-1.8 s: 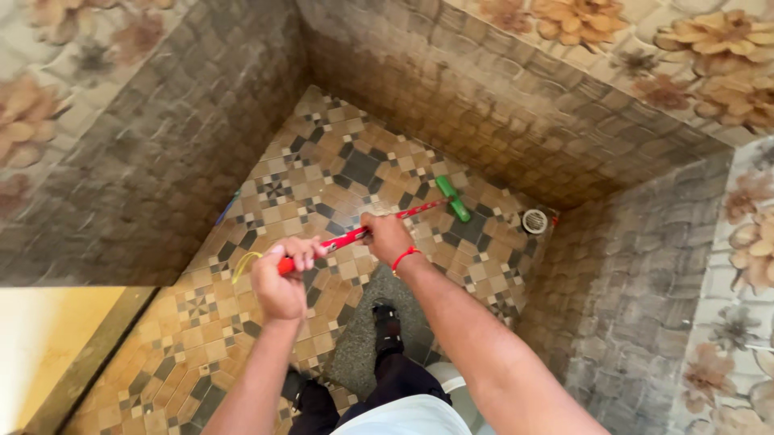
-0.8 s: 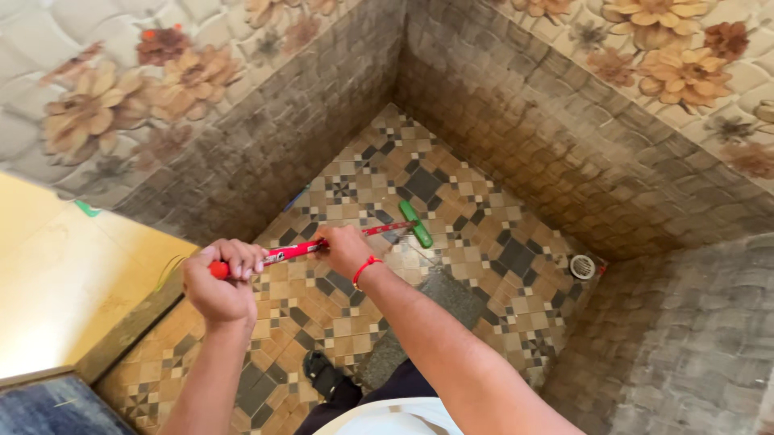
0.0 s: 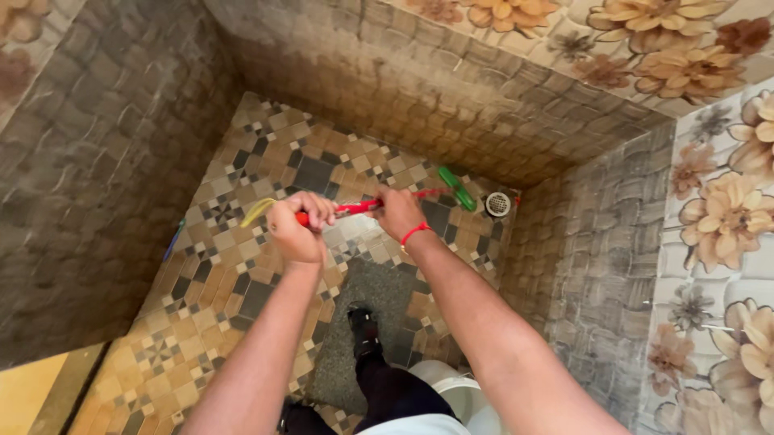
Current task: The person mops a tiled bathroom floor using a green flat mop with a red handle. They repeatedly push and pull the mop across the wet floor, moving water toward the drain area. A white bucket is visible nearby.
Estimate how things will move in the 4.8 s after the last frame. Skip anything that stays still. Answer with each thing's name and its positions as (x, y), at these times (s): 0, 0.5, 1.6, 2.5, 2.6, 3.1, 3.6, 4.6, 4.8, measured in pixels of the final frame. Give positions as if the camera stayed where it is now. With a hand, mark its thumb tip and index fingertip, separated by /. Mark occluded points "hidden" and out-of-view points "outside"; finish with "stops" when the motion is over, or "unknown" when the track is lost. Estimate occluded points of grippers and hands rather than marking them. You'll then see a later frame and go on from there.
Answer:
green flat mop with red handle: (418, 196) (431, 199) (143, 366) (333, 227) (342, 218) (298, 266) outside outside outside
left hand: (294, 199)/(310, 221) (302, 218)/(318, 236) outside (234, 300)/(265, 314) (253, 288)/(282, 302) (176, 367)/(214, 375) outside outside outside
right hand: (371, 211)/(375, 200) (389, 217)/(387, 208) (94, 395)/(106, 373) (320, 253)/(322, 230) (327, 246)/(329, 225) (283, 294)/(289, 274) outside/(174, 418) outside outside

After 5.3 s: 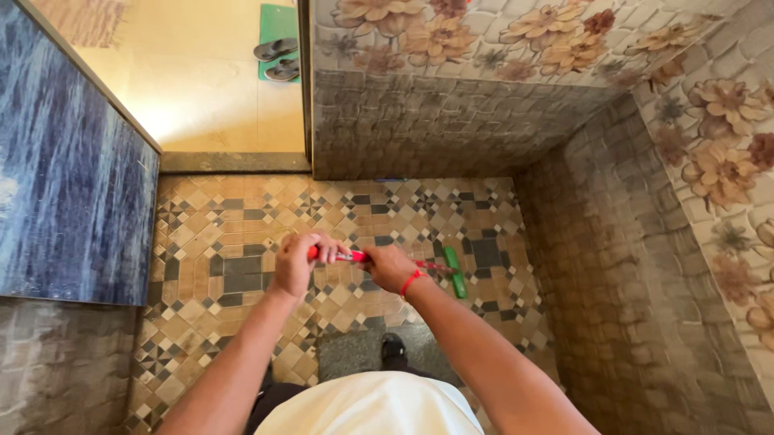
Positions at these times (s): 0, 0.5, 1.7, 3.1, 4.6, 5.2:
green flat mop with red handle: (423, 265) (528, 244) (338, 264) (419, 266) (469, 241) (397, 253)
left hand: (314, 233)/(320, 257) (473, 236)/(481, 254) (189, 255)/(203, 275) (322, 256)/(330, 277) (441, 268)/(437, 269) (346, 237)/(329, 260)
right hand: (359, 265)/(365, 261) (485, 259)/(478, 247) (298, 282)/(287, 260) (356, 278)/(364, 272) (413, 265)/(423, 262) (351, 258)/(360, 251)

